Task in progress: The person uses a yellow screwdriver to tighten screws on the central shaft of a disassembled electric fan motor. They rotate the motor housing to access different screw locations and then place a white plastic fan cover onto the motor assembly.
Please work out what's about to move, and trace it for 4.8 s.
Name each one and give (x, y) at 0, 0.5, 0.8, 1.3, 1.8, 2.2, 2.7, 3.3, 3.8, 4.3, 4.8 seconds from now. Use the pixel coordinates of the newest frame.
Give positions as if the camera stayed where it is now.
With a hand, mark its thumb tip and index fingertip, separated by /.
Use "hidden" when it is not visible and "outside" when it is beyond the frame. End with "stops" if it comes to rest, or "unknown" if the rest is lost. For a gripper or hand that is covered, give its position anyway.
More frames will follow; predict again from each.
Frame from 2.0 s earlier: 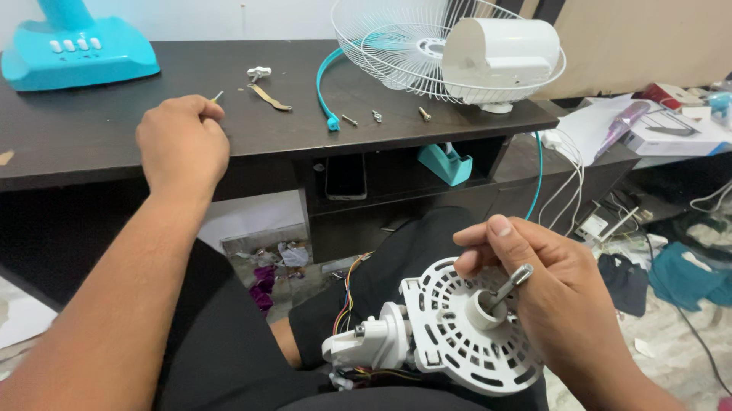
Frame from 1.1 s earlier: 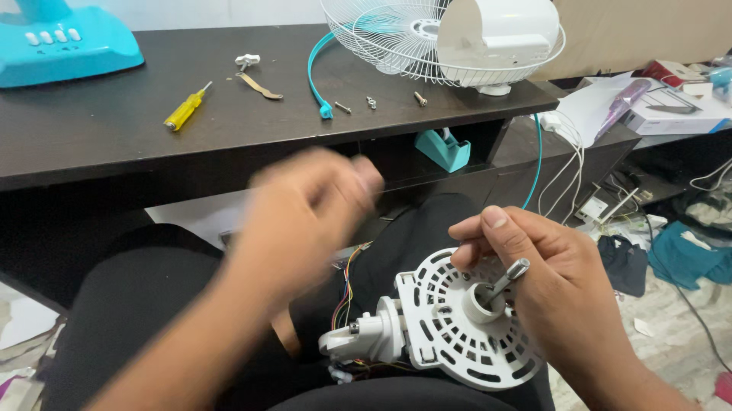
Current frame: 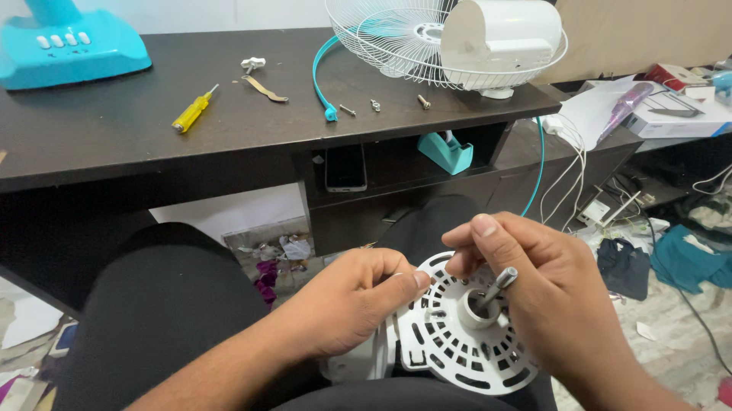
fan motor with white slotted plate: (457, 326) (454, 320) (443, 319) (445, 319) (445, 319) (445, 327) (448, 336) (452, 334) (460, 338) (462, 331) (460, 326)
small metal screw: hidden hidden hidden hidden hidden hidden (455, 305) (451, 320) (459, 325) (467, 318) hidden
left hand: (426, 278)/(400, 312) (415, 274)/(419, 304) (412, 276)/(418, 302) (416, 282)/(413, 306) (414, 296)/(424, 300) (399, 291)/(421, 288) (396, 314)/(438, 287) (411, 310)/(450, 279) (423, 314)/(462, 286) (425, 309)/(461, 283) (422, 303)/(460, 278)
right hand: (483, 229)/(456, 247) (388, 87)/(394, 83) (366, 96)/(379, 92) (373, 98)/(382, 93) (378, 54)/(380, 65) (461, 282)/(462, 263) (464, 329)/(464, 302) (466, 330)/(468, 311) (477, 339)/(481, 325) (479, 335)/(478, 316) (474, 324)/(483, 311)

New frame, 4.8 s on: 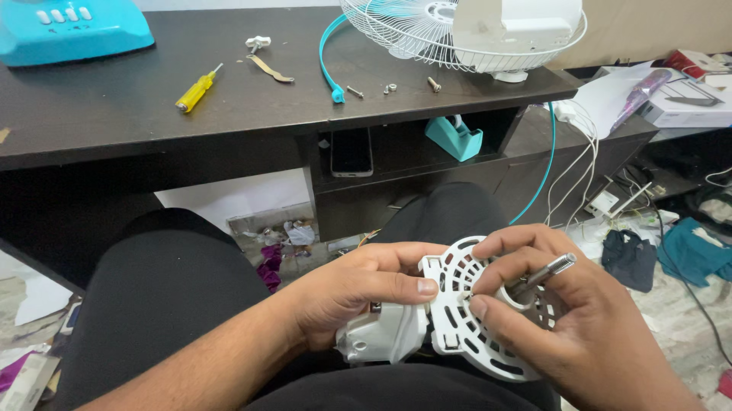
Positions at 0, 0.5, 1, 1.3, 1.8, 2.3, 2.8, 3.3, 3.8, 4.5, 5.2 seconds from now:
yellow screwdriver: (198, 90) (198, 90) (198, 90) (198, 90) (206, 84) (182, 77) (361, 125) (513, 66) (475, 96) (479, 95) (472, 95)
fan motor with white slotted plate: (467, 312) (462, 306) (454, 298) (453, 295) (455, 291) (457, 295) (463, 296) (482, 237) (483, 222) (475, 221) (475, 219)
small metal screw: hidden hidden hidden hidden hidden (463, 277) hidden hidden hidden hidden (477, 185)
left hand: (429, 287)/(467, 264) (426, 278)/(463, 258) (414, 254)/(430, 235) (248, 117)/(245, 105) (200, 108)/(200, 104) (135, 67)/(136, 55) (313, 55)/(326, 62) outside/(504, 41) (485, 26)/(487, 41) (495, 22)/(485, 35) (490, 24)/(478, 38)
right hand: (480, 311)/(490, 297) (478, 302)/(488, 286) (473, 290)/(478, 276) (470, 278)/(479, 270) (476, 270)/(485, 260) (481, 281)/(481, 256) (526, 250)/(498, 253) (512, 169)/(490, 193) (526, 157)/(495, 180) (531, 143)/(481, 181) (520, 141)/(480, 182)

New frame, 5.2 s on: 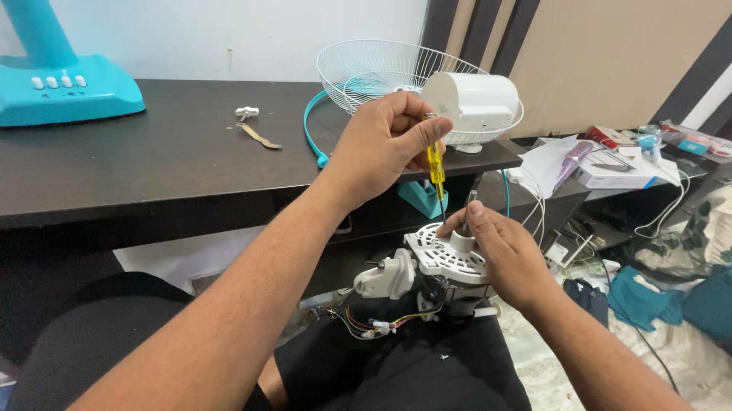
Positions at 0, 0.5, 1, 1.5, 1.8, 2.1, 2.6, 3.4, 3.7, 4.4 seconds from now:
yellow screwdriver: (436, 167) (438, 181) (441, 187) (440, 189) (443, 190) (442, 189) (448, 189) (450, 189) (442, 190) (441, 190)
left hand: (446, 120)/(437, 127) (455, 138)/(444, 143) (460, 151)/(445, 152) (463, 154)/(443, 155) (462, 159)/(454, 155) (452, 155)/(460, 148) (457, 169)/(464, 155) (447, 180)/(472, 144) (462, 167)/(461, 145) (455, 168)/(458, 149)

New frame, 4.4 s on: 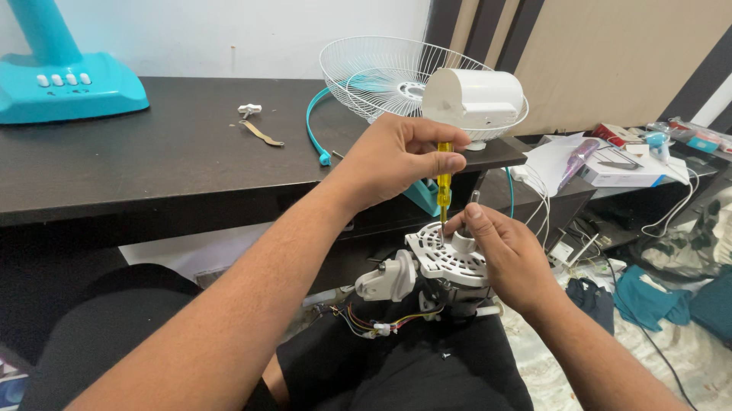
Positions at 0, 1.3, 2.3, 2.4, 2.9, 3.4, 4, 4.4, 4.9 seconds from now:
left hand: (458, 166)/(461, 146) (465, 159)/(468, 138) (481, 154)/(486, 153) (483, 158)/(488, 156) (469, 144)/(480, 147) (486, 169)/(481, 151) (456, 156)/(466, 149) (473, 164)/(484, 151) (472, 161)/(478, 146)
right hand: (472, 208)/(450, 239) (474, 207)/(452, 236) (472, 210)/(450, 234) (472, 211)/(450, 236) (472, 208)/(449, 237) (479, 207)/(452, 235) (488, 208)/(457, 234) (484, 208)/(456, 234) (471, 210)/(444, 232)

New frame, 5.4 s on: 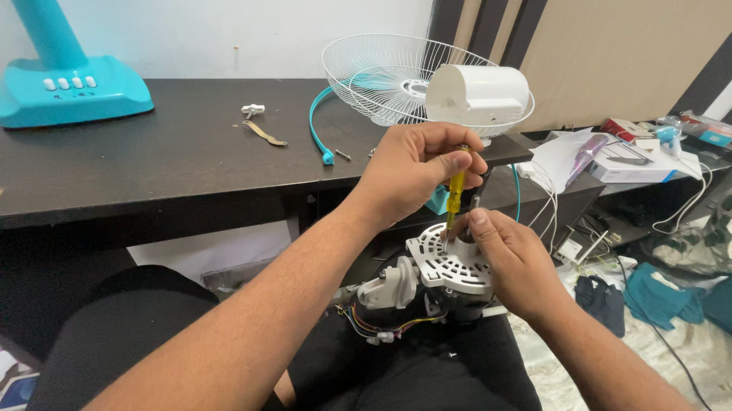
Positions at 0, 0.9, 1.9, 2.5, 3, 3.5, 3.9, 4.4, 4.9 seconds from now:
yellow screwdriver: (455, 194) (453, 188) (463, 191) (464, 194) (470, 196) (464, 193) stops
small metal screw: (445, 251) (460, 249) (460, 246) (454, 247) (454, 244) (455, 243) (453, 244) stops
left hand: (468, 158)/(481, 150) (470, 164)/(465, 147) (474, 161)/(496, 144) (485, 164)/(488, 147) (491, 162)/(506, 153) (490, 159)/(497, 140) (488, 164)/(496, 143) (486, 165)/(491, 147) (483, 163)/(492, 149)
right hand: (477, 214)/(456, 238) (494, 213)/(467, 236) (494, 210)/(467, 238) (486, 213)/(462, 239) stops

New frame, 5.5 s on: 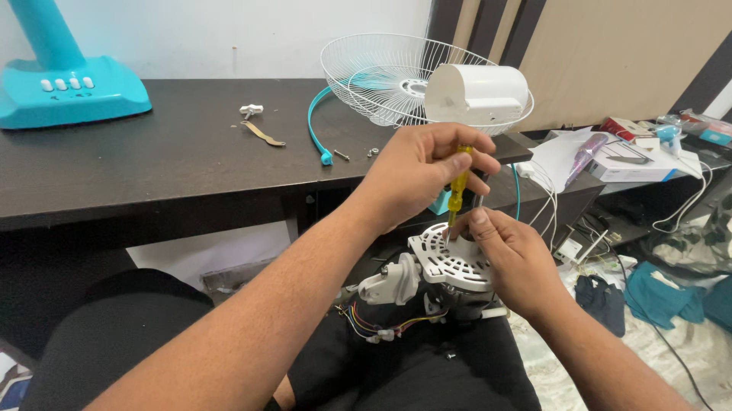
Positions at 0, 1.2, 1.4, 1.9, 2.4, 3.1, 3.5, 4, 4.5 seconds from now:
left hand: (467, 156)/(490, 152) (467, 160)/(463, 145) (471, 161)/(468, 148) (457, 158)/(478, 145) (472, 162)/(473, 149) (470, 165)/(478, 140) (464, 163)/(487, 141) (483, 166)/(491, 140) (469, 162)/(482, 146)

